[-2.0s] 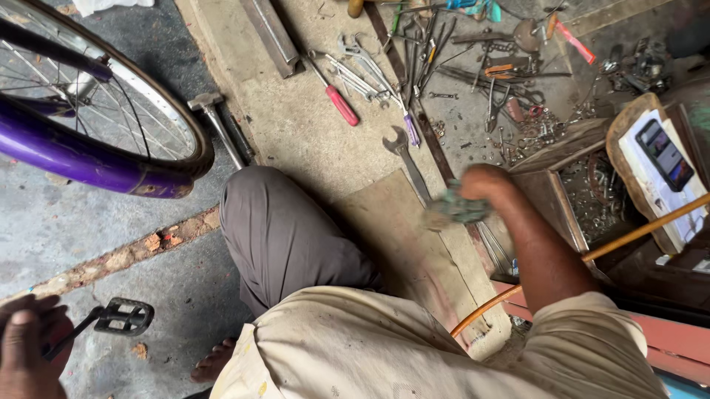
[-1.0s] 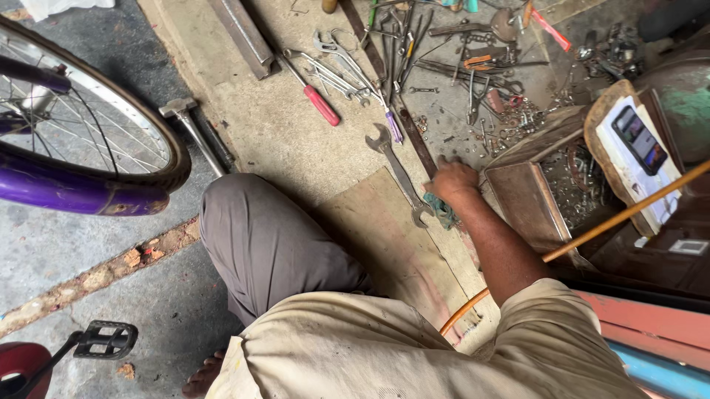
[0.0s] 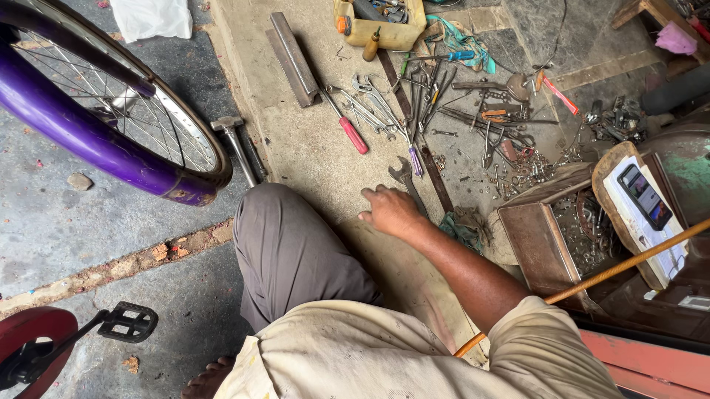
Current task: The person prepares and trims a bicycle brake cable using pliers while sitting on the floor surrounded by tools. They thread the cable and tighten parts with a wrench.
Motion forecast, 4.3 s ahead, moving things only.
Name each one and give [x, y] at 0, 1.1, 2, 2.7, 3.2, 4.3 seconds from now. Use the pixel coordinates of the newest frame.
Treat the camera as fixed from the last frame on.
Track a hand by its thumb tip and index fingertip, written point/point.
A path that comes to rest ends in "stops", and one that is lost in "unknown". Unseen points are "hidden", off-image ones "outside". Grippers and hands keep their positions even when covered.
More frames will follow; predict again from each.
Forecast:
tan and teal cloth: [463, 43] [463, 43] [460, 41] [419, 80] [390, 127] [390, 127]
bicycle brake cable: hidden hidden hidden [349, 163] [254, 258] [229, 266]
left hand: [226, 353]/[216, 349] [368, 216]/[367, 162] [364, 212]/[376, 163] [329, 153]/[330, 135] [148, 230]/[192, 231] [83, 279]/[121, 272]
right hand: [359, 216]/[365, 190] [444, 135]/[455, 130] [487, 33]/[488, 38] [357, 176]/[353, 158] [289, 249]/[279, 241] [286, 286]/[280, 279]

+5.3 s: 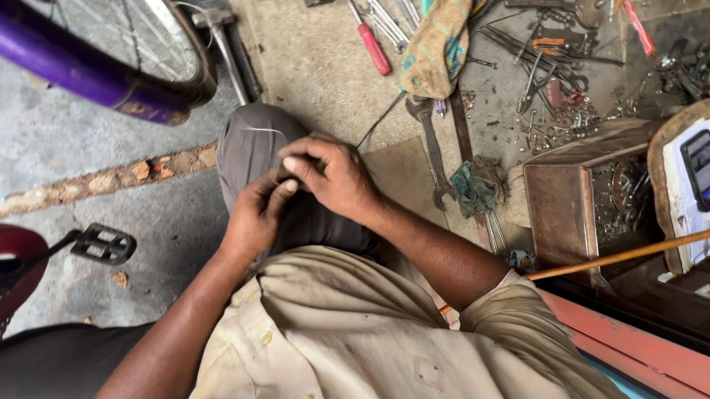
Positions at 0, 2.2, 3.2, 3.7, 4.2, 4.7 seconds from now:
bicycle brake cable: [291, 161] [339, 177] [295, 129] [297, 139] [299, 144] [301, 137]
metal pliers: [529, 91] [533, 116] [355, 126] [344, 139] [344, 137] [347, 128]
left hand: [295, 184]/[299, 170] [297, 145]/[296, 141] [291, 145]/[304, 135] [295, 155]/[301, 144] [296, 159]/[304, 146] [301, 148]/[312, 138]
right hand: [292, 163]/[289, 154] [538, 107]/[552, 112] [351, 162]/[344, 159] [348, 168]/[343, 142] [349, 161]/[346, 133] [344, 150]/[366, 132]

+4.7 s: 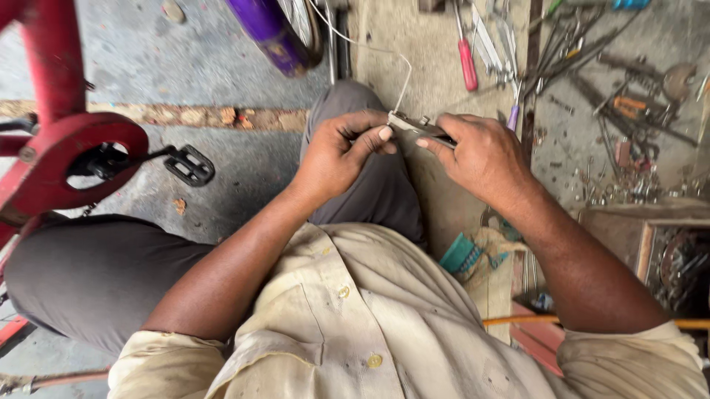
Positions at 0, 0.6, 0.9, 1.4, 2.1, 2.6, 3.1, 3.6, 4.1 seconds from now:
bicycle brake cable: [389, 120] [420, 58] [433, 24] [432, 1] [432, 1] outside outside outside outside
metal pliers: [417, 129] [447, 70] [469, 18] [462, 12] outside outside outside outside outside
left hand: [387, 129]/[396, 124] [419, 73]/[428, 62] [441, 41]/[451, 22] [435, 10]/[437, 13] [439, 8]/outside [442, 2]/outside outside outside outside
right hand: [420, 144]/[443, 134] [448, 90]/[475, 90] [480, 31]/[505, 30] [458, 33]/[479, 33] [474, 26]/[487, 17] [468, 8]/[494, 12] outside outside outside

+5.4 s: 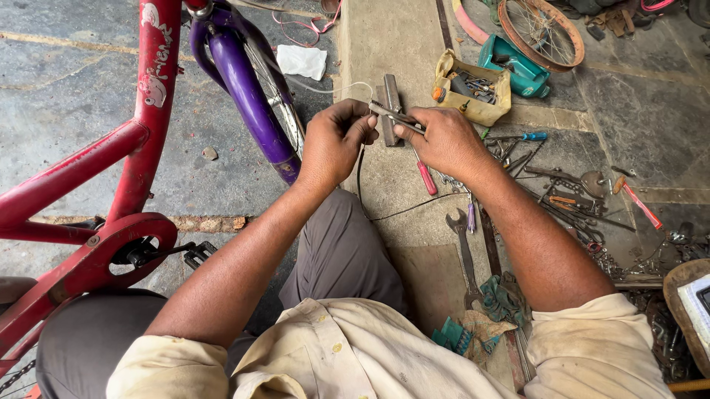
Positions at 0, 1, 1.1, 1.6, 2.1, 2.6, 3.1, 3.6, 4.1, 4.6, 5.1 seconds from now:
bicycle brake cable: [371, 113] [379, 118] [379, 118] [372, 122] [357, 123] [352, 135] [348, 123] [350, 125] [353, 123] [352, 121] [348, 119]
metal pliers: [395, 117] [405, 111] [405, 112] [394, 117] [387, 120] [384, 131] [381, 116] [379, 118] [384, 121] [380, 113] [380, 112]
left hand: [373, 120]/[372, 118] [382, 120]/[385, 115] [381, 119]/[385, 116] [377, 124]/[376, 121] [361, 120]/[366, 133] [352, 139]/[348, 156] [349, 126]/[353, 136] [353, 125]/[355, 138] [356, 124]/[363, 133] [354, 123]/[360, 139] [349, 121]/[359, 118]
right hand: [396, 131]/[407, 127] [408, 126]/[430, 127] [414, 125]/[431, 122] [408, 130]/[422, 127] [389, 143]/[381, 131] [391, 155]/[384, 146] [388, 126]/[402, 118] [391, 128]/[401, 119] [380, 141]/[396, 142] [396, 122]/[407, 111] [375, 132]/[386, 130]

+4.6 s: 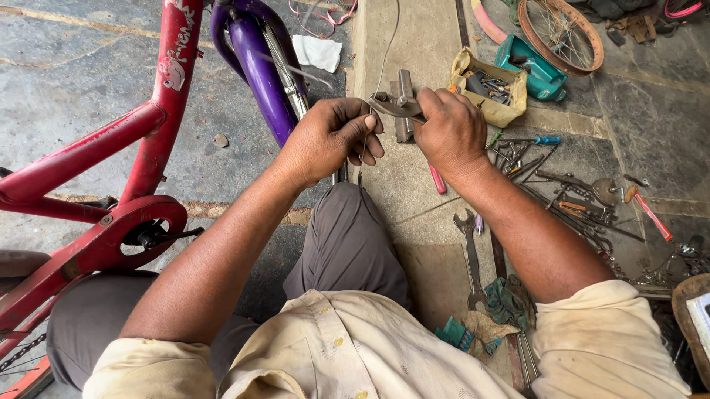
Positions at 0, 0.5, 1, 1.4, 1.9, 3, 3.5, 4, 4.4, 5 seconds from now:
bicycle brake cable: [369, 114] [366, 112] [363, 110] [362, 107] [364, 103] [352, 112] [353, 108] [357, 112] stops
metal pliers: [397, 107] [397, 107] [398, 106] [393, 105] [396, 104] [390, 101] [383, 110] [388, 106] stops
left hand: [372, 116]/[376, 133] [367, 114]/[377, 112] [365, 113]/[378, 109] [364, 108]/[372, 107] [365, 105]/[373, 106] [354, 113]/[365, 105] [353, 109]/[363, 109] [358, 116]/[370, 113] [357, 116]/[365, 117] [355, 116]/[366, 117]
right hand: [412, 118]/[424, 107] [391, 126]/[401, 126] [395, 124]/[406, 123] [393, 122]/[404, 116] [396, 122]/[404, 112] [389, 114]/[402, 117] [388, 124]/[400, 116] [390, 120]/[401, 107] [388, 122]/[404, 115] [396, 109]/[405, 107]

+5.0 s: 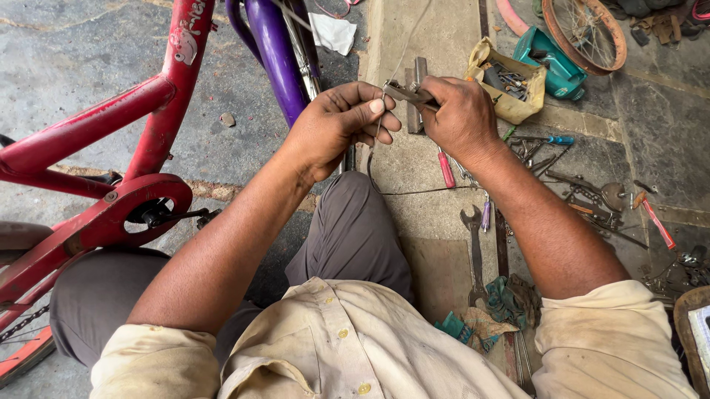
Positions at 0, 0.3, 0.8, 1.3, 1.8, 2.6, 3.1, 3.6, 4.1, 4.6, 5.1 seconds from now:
bicycle brake cable: [383, 100] [387, 107] [394, 118] [392, 119] [395, 119] [386, 121] [388, 115] [380, 111] [377, 105] stops
metal pliers: [410, 95] [413, 104] [419, 116] [418, 113] [421, 117] [411, 122] [412, 115] [410, 114] [415, 82] [426, 70] [426, 64]
left hand: [378, 102]/[389, 104] [382, 110]/[391, 113] [390, 120]/[398, 125] [391, 120]/[395, 120] [393, 122]/[397, 124] [384, 122]/[388, 125] [388, 116]/[395, 119] [381, 114]/[383, 119] [377, 111]/[381, 100] [380, 111]/[388, 105] [381, 106]/[384, 96]
right hand: [417, 98]/[427, 98] [409, 110]/[417, 99] [424, 114]/[429, 107] [422, 112]/[429, 111] [438, 120]/[424, 99] [418, 118]/[425, 112] [395, 119]/[417, 124] [405, 116]/[413, 118] [410, 96]/[427, 87] [422, 85]/[435, 56] [421, 78]/[441, 86]

